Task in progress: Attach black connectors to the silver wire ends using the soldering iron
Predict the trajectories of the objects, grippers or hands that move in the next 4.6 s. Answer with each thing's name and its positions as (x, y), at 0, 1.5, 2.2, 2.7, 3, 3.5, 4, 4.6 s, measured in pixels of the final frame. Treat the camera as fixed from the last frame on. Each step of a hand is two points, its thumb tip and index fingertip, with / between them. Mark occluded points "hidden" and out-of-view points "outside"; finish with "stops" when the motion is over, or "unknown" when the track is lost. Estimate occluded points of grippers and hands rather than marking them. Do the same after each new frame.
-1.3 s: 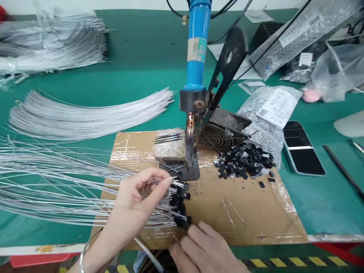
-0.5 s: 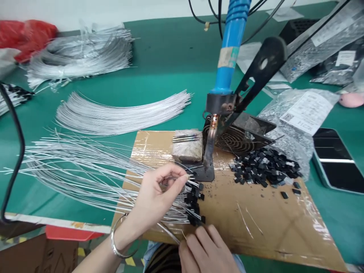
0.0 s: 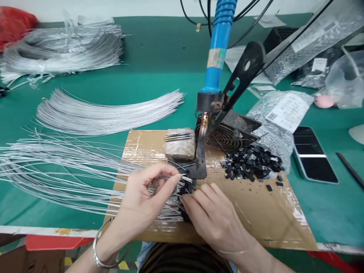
first pair of silver wires: (162, 180) (174, 186) stops
thin solder wire: (190, 194) (225, 202) (225, 202) (225, 198) (225, 199) (224, 200) stops
left hand: (176, 178)/(178, 182) (188, 184)/(192, 189) (190, 184)/(188, 194) (191, 187)/(189, 197) (190, 186)/(189, 196) (189, 184)/(191, 194) (190, 181)/(191, 191) (187, 183)/(190, 192)
right hand: (191, 203)/(185, 204) (202, 186)/(193, 181) (197, 183)/(193, 187) (200, 186)/(197, 194) (201, 185)/(195, 192) (200, 182)/(195, 190) (204, 181)/(196, 183) (198, 183)/(193, 189)

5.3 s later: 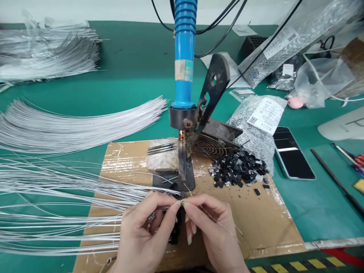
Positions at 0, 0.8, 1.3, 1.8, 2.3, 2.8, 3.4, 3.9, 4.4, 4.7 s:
small black connector: hidden hidden hidden hidden hidden hidden (221, 184) (223, 187) (210, 196) (184, 202)
thin solder wire: (212, 218) (213, 214) (212, 215) (213, 219) (212, 216) (212, 220) (251, 222) (247, 224) (235, 217) (221, 230)
left hand: (174, 204)/(178, 212) (176, 206)/(182, 218) (175, 207)/(179, 219) (173, 204)/(177, 213) (174, 207)/(178, 215) (173, 206)/(177, 211) (173, 200)/(175, 199) (171, 202)/(173, 205) (173, 202)/(172, 204) (179, 207)/(178, 212)
right hand: (186, 204)/(183, 210) (187, 208)/(185, 217) (185, 207)/(183, 217) (188, 204)/(183, 210) (187, 206)/(185, 217) (187, 205)/(182, 211) (228, 192)/(226, 185) (227, 192)/(225, 189) (214, 194)/(209, 195) (190, 199)/(185, 198)

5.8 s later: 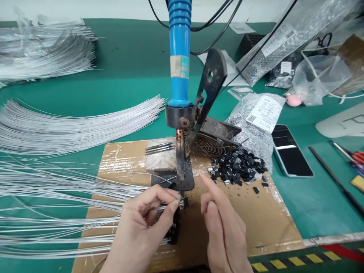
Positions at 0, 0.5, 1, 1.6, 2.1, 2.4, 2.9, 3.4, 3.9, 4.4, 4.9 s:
first pair of silver wires: (160, 207) (159, 201) (157, 199) (158, 199) (158, 197) (158, 195) (159, 191) stops
small black connector: (182, 202) (179, 196) (178, 193) (179, 193) (179, 192) (179, 190) (179, 185) stops
thin solder wire: hidden (209, 197) (199, 232) (199, 200) (200, 197) (212, 229) (213, 226) (215, 227) (214, 228) (210, 230) (208, 232)
left hand: (179, 204)/(176, 210) (172, 195)/(171, 203) (174, 194)/(174, 201) (175, 194)/(177, 202) (174, 193)/(173, 201) (174, 190)/(174, 198) (177, 184)/(177, 190) (176, 185)/(177, 190) (175, 187)/(177, 193) stops
right hand: (212, 205)/(203, 176) (221, 204)/(215, 223) (187, 211)/(190, 225) (207, 197)/(192, 190) (208, 194)/(208, 217) (195, 198)/(196, 216) (194, 197)/(199, 215) (195, 197)/(200, 214) (195, 198)/(199, 214) (193, 202)/(196, 215) (192, 204)/(195, 217)

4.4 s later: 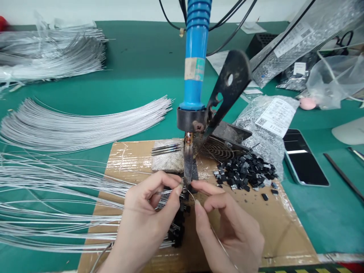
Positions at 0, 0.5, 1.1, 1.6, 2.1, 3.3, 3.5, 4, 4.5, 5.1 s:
thin solder wire: (217, 237) (216, 239) (216, 240) (216, 240) (215, 239) (211, 239) stops
right hand: (199, 206)/(203, 220) (199, 208)/(202, 222) (197, 209)/(202, 221) (197, 208)/(201, 220) (197, 208)/(200, 218) (199, 206)/(198, 216) (200, 205)/(197, 216) (198, 204)/(195, 215) stops

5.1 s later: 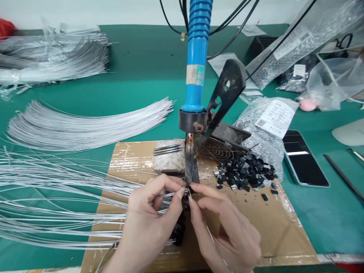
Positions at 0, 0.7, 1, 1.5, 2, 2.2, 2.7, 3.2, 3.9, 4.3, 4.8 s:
first pair of silver wires: (167, 195) (161, 196) (156, 199) hidden hidden hidden hidden hidden hidden hidden hidden
second pair of silver wires: hidden hidden hidden hidden (124, 131) (120, 129) (118, 129) (100, 195) (148, 223) (152, 221) (152, 223)
small black connector: (188, 189) (183, 191) (184, 196) hidden hidden hidden hidden hidden hidden hidden hidden
thin solder wire: (210, 235) (241, 225) (263, 230) (276, 205) (272, 206) (271, 206) hidden hidden (214, 247) (229, 251) (212, 247)
left hand: (180, 190)/(184, 200) (175, 190)/(177, 199) (167, 194)/(173, 191) (137, 131)/(135, 129) (129, 129)/(127, 132) (123, 127)/(122, 129) (120, 125)/(117, 119) (95, 174)/(93, 177) (144, 217)/(139, 233) (146, 215)/(142, 230) (161, 226)/(165, 216)
right hand: (199, 201)/(196, 210) (221, 191)/(224, 198) (239, 192)/(245, 194) (290, 194)/(260, 188) (276, 193)/(256, 192) (276, 194)/(255, 193) unknown

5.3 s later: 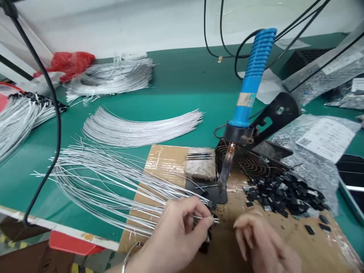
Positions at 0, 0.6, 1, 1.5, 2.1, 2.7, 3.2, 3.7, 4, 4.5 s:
second pair of silver wires: (197, 218) (192, 211) (194, 212) (196, 216) (196, 215) (197, 214) (197, 214) (197, 212) (196, 211) (198, 214)
thin solder wire: (249, 255) (254, 249) (257, 246) (256, 241) (252, 236) (254, 242) (255, 242) (255, 243) (253, 242) (254, 236)
left hand: (212, 218)/(209, 228) (208, 211)/(206, 222) (211, 211)/(206, 221) (209, 214)/(203, 226) (207, 216)/(203, 227) (209, 212)/(206, 224) (207, 212)/(206, 223) (210, 210)/(208, 218) (210, 209)/(207, 216) (210, 213)/(208, 223)
right hand: (251, 218)/(235, 227) (244, 216)/(219, 212) (219, 216)/(212, 213) (223, 218)/(214, 220) (223, 215)/(215, 222) (225, 213)/(213, 214) (224, 213)/(214, 217) (226, 212)/(214, 211) (221, 214)/(212, 215) (223, 215)/(218, 224)

